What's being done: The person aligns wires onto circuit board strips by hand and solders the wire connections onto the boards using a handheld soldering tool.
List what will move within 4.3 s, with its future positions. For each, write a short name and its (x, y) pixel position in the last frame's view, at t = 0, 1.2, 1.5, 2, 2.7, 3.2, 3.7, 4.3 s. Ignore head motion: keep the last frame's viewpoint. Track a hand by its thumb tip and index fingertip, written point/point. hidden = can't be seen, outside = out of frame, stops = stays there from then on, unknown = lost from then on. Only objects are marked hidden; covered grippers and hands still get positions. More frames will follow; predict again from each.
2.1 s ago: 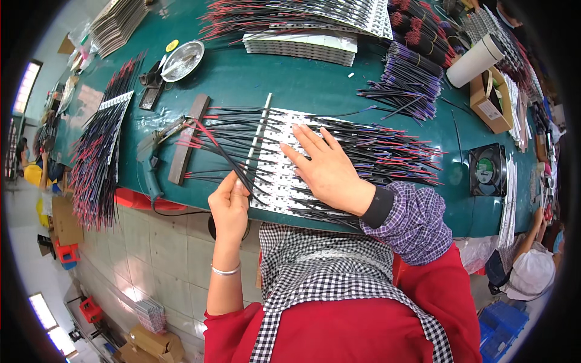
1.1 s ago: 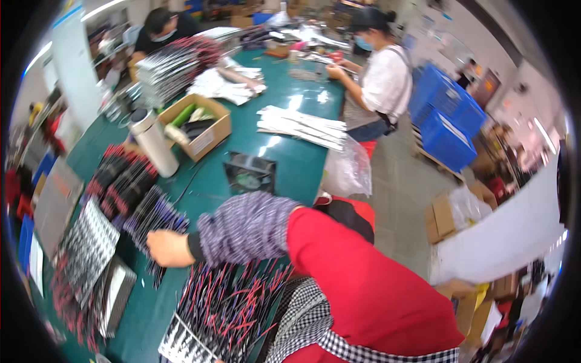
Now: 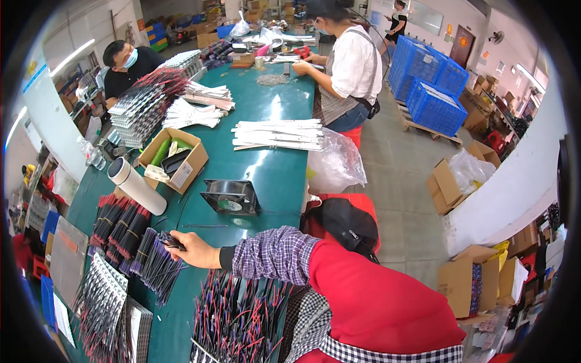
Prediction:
thin white stick: hidden (236, 345) outside outside outside outside stops
bundle of black wires with purple tips: (171, 241) (147, 301) (183, 316) (198, 332) (191, 329) (199, 333) stops
left hand: (261, 352)/(233, 336) outside/(244, 362) outside outside outside outside unknown
right hand: (168, 249)/(171, 245) (154, 346)/(149, 344) (176, 339)/(168, 341) (196, 354)/(189, 359) (193, 347)/(183, 359) (200, 355)/(196, 361) stops

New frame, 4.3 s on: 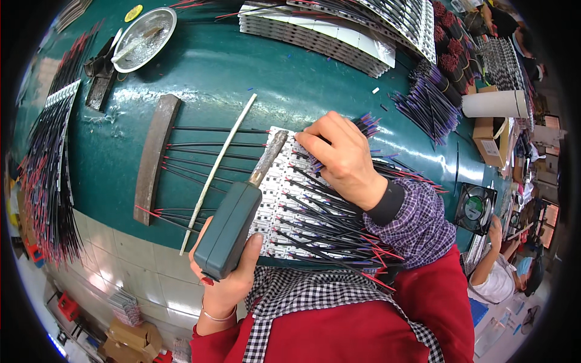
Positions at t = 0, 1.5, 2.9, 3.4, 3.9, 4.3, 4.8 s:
teal soldering gun: (236, 213) (241, 212) (224, 226) (234, 224) (243, 223) (204, 229) (208, 232)
bundle of black wires with purple tips: (346, 142) (345, 146) (346, 161) (345, 161) (342, 161) (347, 151) (350, 152)
left hand: (257, 235)/(240, 218) (255, 234)/(244, 223) (245, 249)/(226, 224) (251, 243)/(237, 229) (251, 244)/(243, 236) (218, 239)/(202, 222) (222, 240)/(206, 225)
right hand: (313, 149)/(305, 142) (311, 154)/(305, 145) (315, 164)/(304, 146) (307, 167)/(302, 155) (305, 167)/(302, 158) (294, 174)/(294, 165) (295, 168)/(298, 164)

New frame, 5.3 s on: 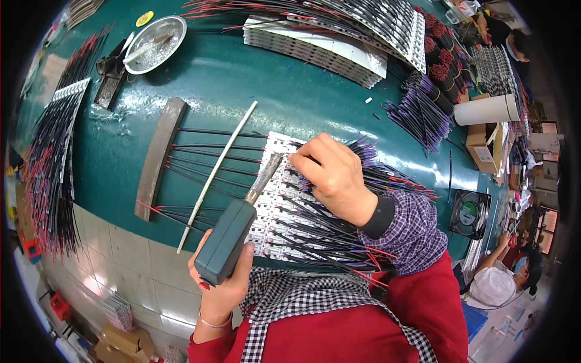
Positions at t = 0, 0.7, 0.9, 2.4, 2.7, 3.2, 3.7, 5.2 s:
teal soldering gun: (233, 227) (245, 225) (234, 232) (239, 232) (239, 233) (230, 242) (241, 238) (242, 238)
bundle of black wires with purple tips: (340, 164) (341, 169) (341, 169) (339, 171) (341, 170) (339, 172) (338, 175) (337, 178)
left hand: (247, 245)/(237, 236) (249, 246)/(242, 238) (244, 249)/(236, 241) (248, 252)/(241, 242) (248, 251)/(241, 243) (241, 257)/(232, 248) (247, 258)/(242, 251) (247, 258)/(243, 253)
right hand: (304, 170)/(298, 162) (301, 175)/(300, 163) (302, 175)/(300, 163) (301, 180)/(298, 169) stops

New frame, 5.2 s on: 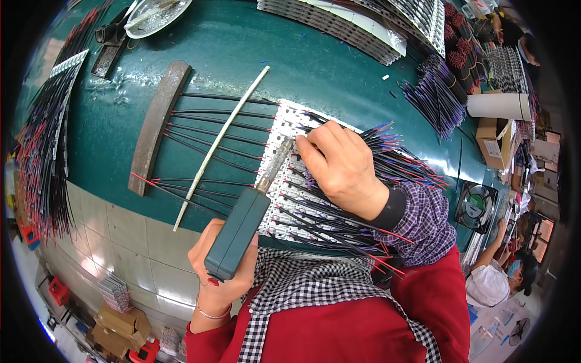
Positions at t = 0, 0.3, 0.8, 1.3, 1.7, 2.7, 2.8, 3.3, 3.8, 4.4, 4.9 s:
teal soldering gun: (245, 216) (242, 218) (221, 225) (218, 226) (230, 224) (233, 231) (230, 232) (240, 226) (247, 225) (218, 239) (231, 235)
bundle of black wires with purple tips: (351, 155) (352, 155) (375, 165) (352, 161) (346, 162) (347, 162) (346, 163) (345, 162) (348, 166) stops
left hand: (250, 239)/(245, 233) (249, 239)/(244, 233) (241, 244)/(228, 228) (237, 243)/(225, 227) (243, 242)/(232, 227) (243, 248)/(238, 240) (240, 249)/(235, 241) (248, 248)/(241, 238) (245, 251)/(241, 242) (235, 254)/(224, 238) (241, 252)/(232, 238)
right hand: (309, 159)/(308, 145) (310, 159)/(308, 143) (336, 148)/(328, 121) (322, 161)/(307, 139) (310, 166)/(304, 149) (309, 169)/(303, 152) (309, 170)/(303, 153) (309, 171)/(301, 154) (307, 175)/(301, 156) (317, 175)/(305, 157) (309, 175)/(301, 161)

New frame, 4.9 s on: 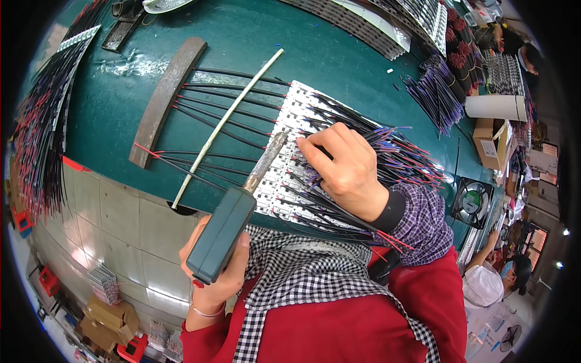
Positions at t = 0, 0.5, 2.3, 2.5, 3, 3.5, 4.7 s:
teal soldering gun: (231, 218) (240, 215) (216, 229) (206, 227) (219, 228) (232, 224) (229, 229)
bundle of black wires with purple tips: (350, 153) (350, 153) (349, 152) (376, 156) (348, 166) stops
left hand: (241, 237)/(233, 220) (245, 237)/(241, 227) (232, 246)/(221, 228) (230, 245)/(217, 223) (235, 242)/(222, 223) (242, 242)/(235, 231) (238, 246)/(234, 237)
right hand: (314, 159)/(307, 143) (313, 162)/(307, 147) (312, 165)/(309, 149) (348, 141)/(337, 111) (312, 166)/(302, 148) (313, 167)/(303, 153) (309, 171)/(304, 160)

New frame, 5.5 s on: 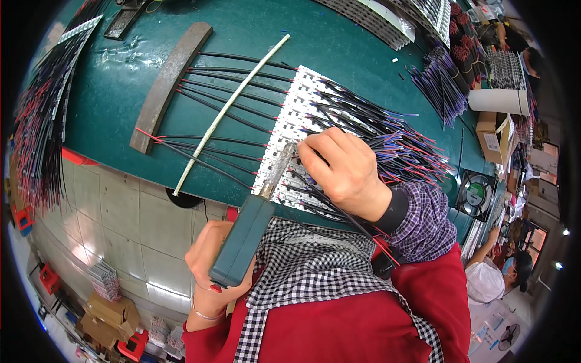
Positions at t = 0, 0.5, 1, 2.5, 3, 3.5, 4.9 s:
teal soldering gun: (250, 222) (222, 232) (225, 230) (234, 229) (239, 223) (236, 224) (226, 226)

